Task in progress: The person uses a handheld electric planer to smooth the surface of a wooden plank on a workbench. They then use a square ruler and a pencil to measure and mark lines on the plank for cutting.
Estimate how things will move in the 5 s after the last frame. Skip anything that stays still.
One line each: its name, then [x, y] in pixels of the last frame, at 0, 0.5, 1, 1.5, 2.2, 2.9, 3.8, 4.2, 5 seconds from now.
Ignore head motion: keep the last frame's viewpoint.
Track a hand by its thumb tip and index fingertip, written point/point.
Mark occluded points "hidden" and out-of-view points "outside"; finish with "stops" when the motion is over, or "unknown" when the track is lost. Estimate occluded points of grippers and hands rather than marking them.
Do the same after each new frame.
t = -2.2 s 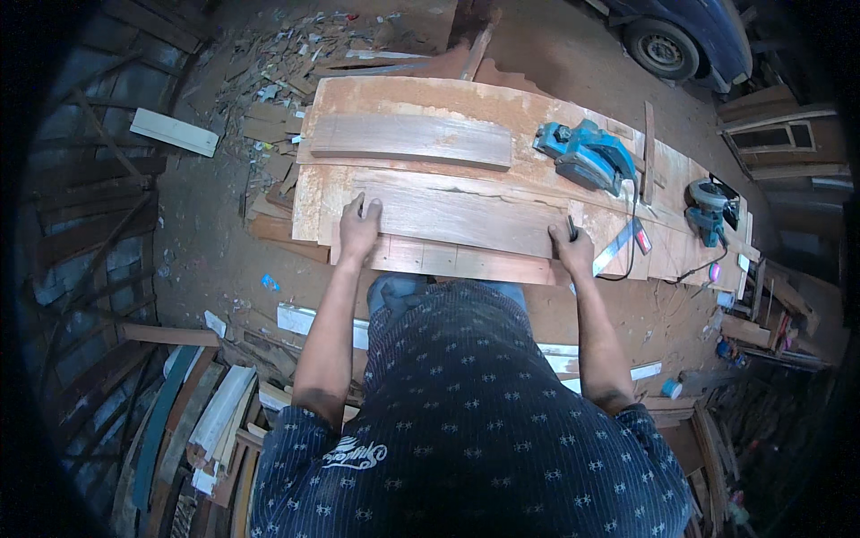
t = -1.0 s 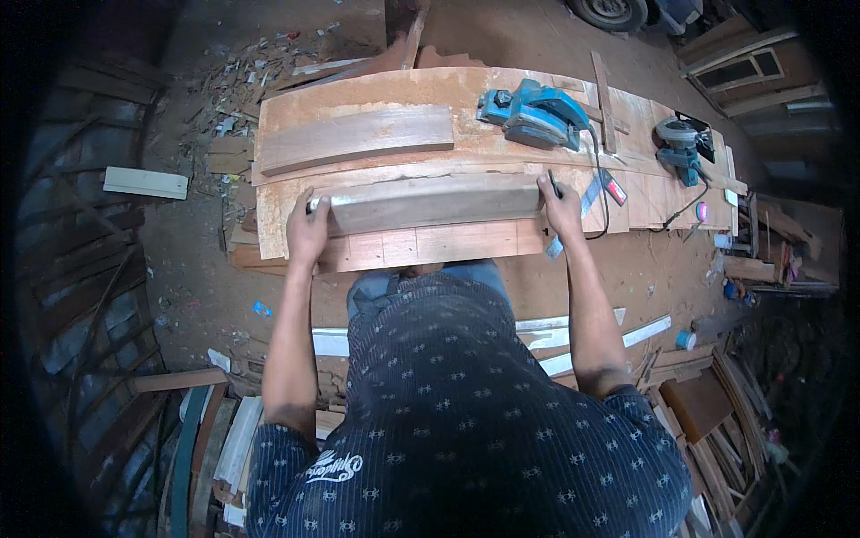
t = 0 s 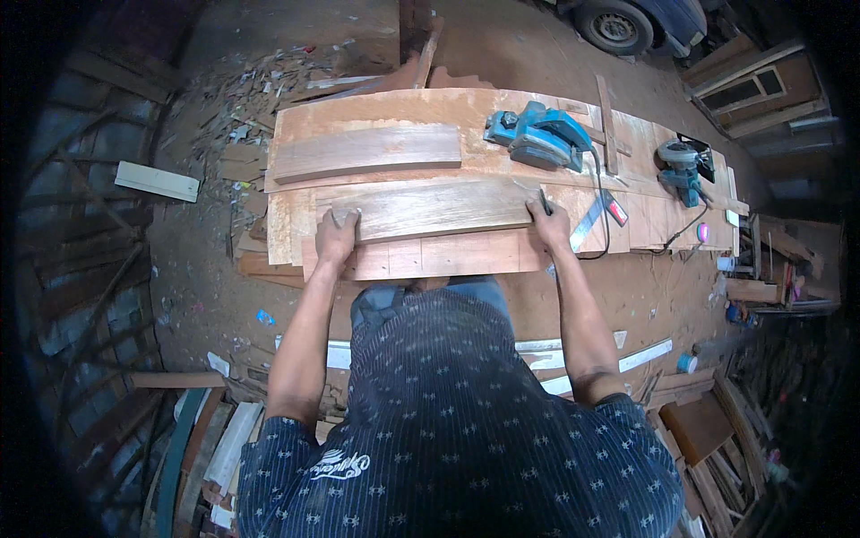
grey-brown wooden plank: [433, 208] [400, 203] [400, 201] [404, 210] [400, 226] [394, 216] [413, 171] [454, 212] [461, 220]
black marking pen: [546, 202] [518, 193] [540, 240] [493, 231] [467, 240] [441, 231] [519, 230] [520, 252] [472, 242]
left hand: [355, 211]/[332, 208] [319, 229]/[293, 229] [390, 236]/[372, 181] [370, 205]/[408, 221] [393, 262]/[375, 207] [373, 259]/[347, 213] [381, 202]/[384, 143] [431, 241]/[422, 189] [438, 250]/[430, 199]
right hand: [530, 201]/[538, 203] [507, 191]/[503, 197] [547, 222]/[526, 228] [484, 222]/[473, 222] [452, 238]/[451, 235] [428, 232]/[426, 225] [506, 222]/[504, 215] [512, 241]/[508, 235] [463, 239]/[460, 227]

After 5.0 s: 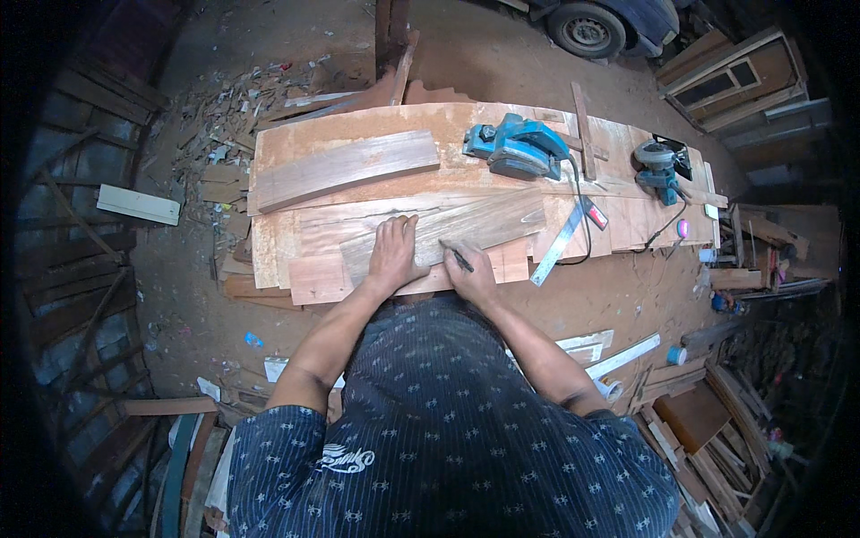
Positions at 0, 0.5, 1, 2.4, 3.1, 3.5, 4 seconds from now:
grey-brown wooden plank: [445, 234] [445, 234] [402, 249] hidden hidden hidden [385, 200]
wide pinkish wooden board: [419, 276] [419, 276] [419, 276] [418, 205] [416, 203] [415, 204] [413, 221]
black marking pen: [457, 256] [465, 241] [541, 272] [485, 238] [408, 237] [423, 229] [555, 227]
left hand: [424, 265]/[413, 216] [423, 264]/[412, 215] [372, 285]/[360, 235] [375, 199]/[376, 163] [375, 194]/[378, 167] [375, 197]/[374, 166] [381, 242]/[379, 192]
right hand: [448, 253]/[445, 241] [458, 238]/[456, 227] [538, 268]/[535, 262] [497, 221]/[476, 236] [406, 240]/[403, 218] [420, 240]/[418, 218] [549, 236]/[555, 214]

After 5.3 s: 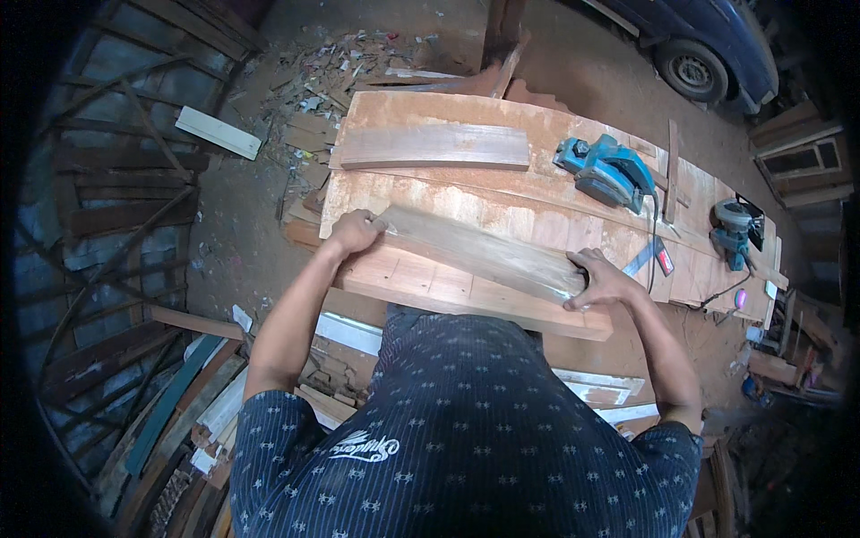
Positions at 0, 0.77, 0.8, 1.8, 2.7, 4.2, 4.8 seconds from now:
grey-brown wooden plank: [477, 252] [495, 261] [495, 259] [490, 264] [474, 256] [480, 268] [482, 267]
black marking pen: hidden hidden hidden [588, 293] [566, 302] stops
left hand: [385, 223]/[372, 223] [388, 246]/[375, 222] [390, 243]/[377, 217] [409, 262]/[391, 244] [382, 256]/[366, 233] [379, 279]/[381, 246] [382, 280]/[384, 248]
right hand: [571, 310]/[572, 255] [587, 280]/[585, 278] [585, 278]/[585, 277] [582, 280]/[594, 280] [562, 306]/[581, 282] [553, 304]/[563, 292] [557, 306]/[566, 294]

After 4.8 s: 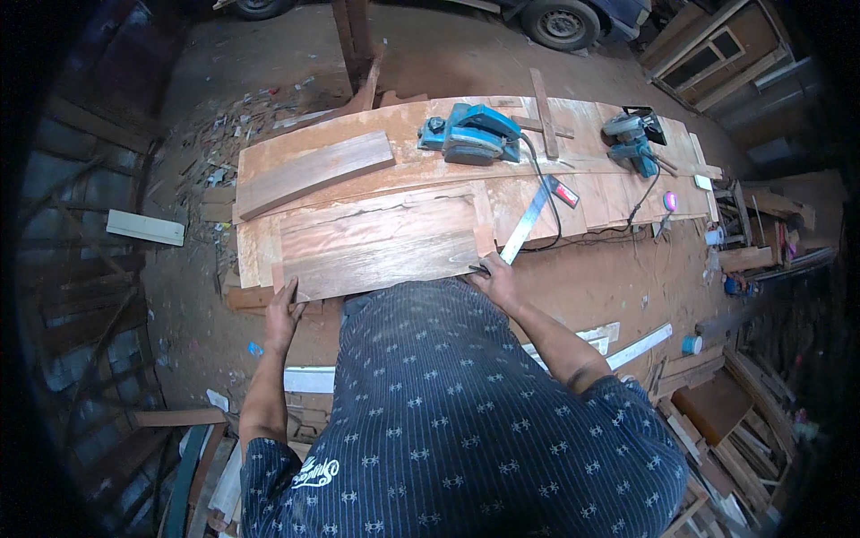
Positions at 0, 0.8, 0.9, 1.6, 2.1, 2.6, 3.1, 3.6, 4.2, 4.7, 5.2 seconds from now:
grey-brown wooden plank: [383, 264] [377, 262] [381, 261] [384, 267] [399, 258] stops
black marking pen: [480, 270] [487, 268] [488, 267] [494, 270] [507, 278] [522, 286] [538, 294] [506, 309] [489, 259] [493, 262] [446, 332]
steel try square with red handle: [533, 211] [533, 211] [533, 211] [533, 211] [537, 210] [545, 218] [525, 237] [457, 309] [416, 298] [440, 273] [418, 297]
left hand: [303, 307]/[294, 276] [305, 305]/[298, 277] [306, 305]/[299, 276] [305, 308]/[302, 280] [167, 425]/[186, 401] unknown
right hand: [471, 276]/[475, 261] [475, 273]/[482, 263] [478, 272]/[483, 262] [481, 275]/[491, 265] [515, 233]/[537, 232] [528, 252]/[547, 244] [527, 298]/[521, 285] [488, 308]/[489, 304] [473, 265]/[479, 256] [478, 260]/[478, 261] [442, 320]/[432, 324]

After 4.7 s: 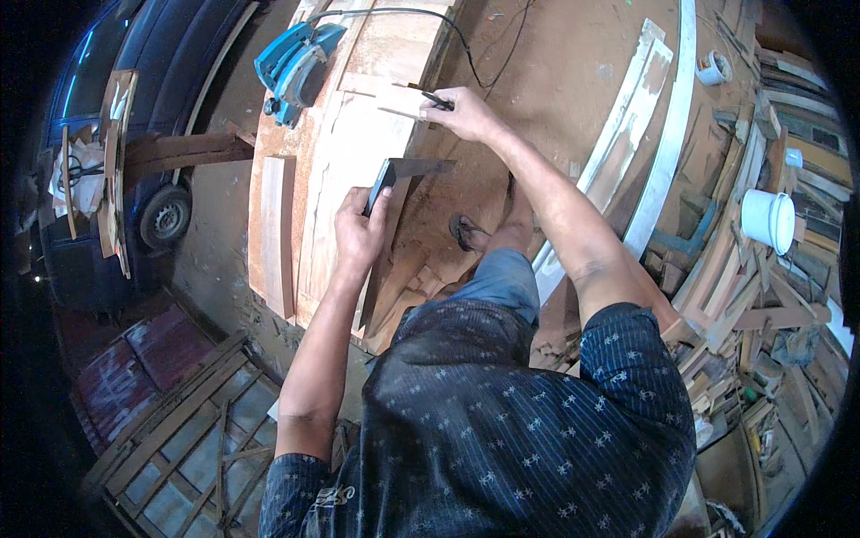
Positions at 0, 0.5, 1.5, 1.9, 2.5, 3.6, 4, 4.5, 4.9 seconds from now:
grey-brown wooden plank: [361, 188] [361, 188] [365, 200] [355, 197] [357, 185] [363, 185] [364, 180] [368, 186] [360, 222]
black marking pen: [435, 100] [495, 197] [514, 232] hidden hidden hidden hidden hidden hidden
steel try square with red handle: [400, 169] [410, 209] [505, 226] [528, 216] [532, 202] [517, 193] [523, 190] [515, 184] [458, 100]
left hand: [387, 192]/[380, 196] [411, 225]/[404, 222] [385, 227]/[325, 198] [305, 207]/[319, 230] [371, 232]/[331, 194] [391, 239]/[352, 191] [388, 240]/[351, 193] [389, 244]/[351, 199] [396, 286]/[358, 268]
right hand: [421, 116]/[428, 115] [476, 193]/[477, 205] [492, 226]/[492, 225] [520, 212]/[518, 215] [520, 199]/[518, 202] [509, 192]/[507, 201] [514, 190]/[512, 196] [506, 183]/[505, 187] [440, 107]/[452, 104]

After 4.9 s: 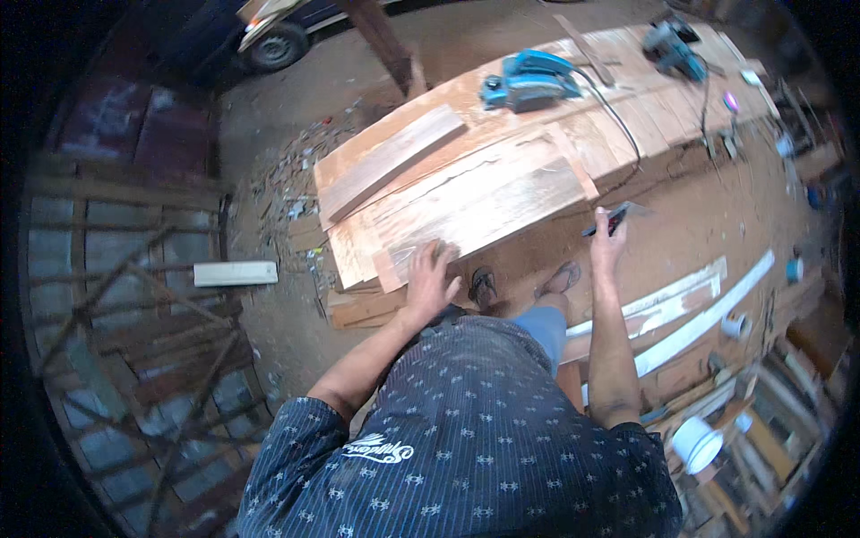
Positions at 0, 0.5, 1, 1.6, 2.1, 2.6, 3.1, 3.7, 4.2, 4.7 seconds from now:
grey-brown wooden plank: [486, 219] [485, 220] [482, 223] [482, 223] [480, 223] [493, 214] [504, 205] [501, 204] [498, 204] [491, 201]
black marking pen: hidden hidden hidden hidden hidden hidden hidden hidden [568, 299] [545, 262]
steel try square with red handle: [614, 217] [599, 186] [592, 190] [593, 192] [589, 195] [596, 245] [580, 303] [570, 296] [565, 291] [540, 254]
left hand: [455, 280]/[447, 243] [429, 280]/[396, 255] [421, 282]/[393, 257] [421, 283]/[393, 258] [418, 284]/[389, 260] [479, 258]/[455, 205] [514, 228]/[521, 178] [513, 226]/[521, 177] [514, 230]/[514, 178] [469, 246]/[480, 193]
right hand: [600, 208]/[603, 213] [586, 182]/[592, 180] [582, 187]/[584, 193] [581, 188]/[585, 191] [577, 192]/[583, 193] [590, 237]/[588, 243] [580, 295]/[571, 299] [569, 289]/[565, 294] [563, 283]/[557, 291] [539, 248]/[530, 253]

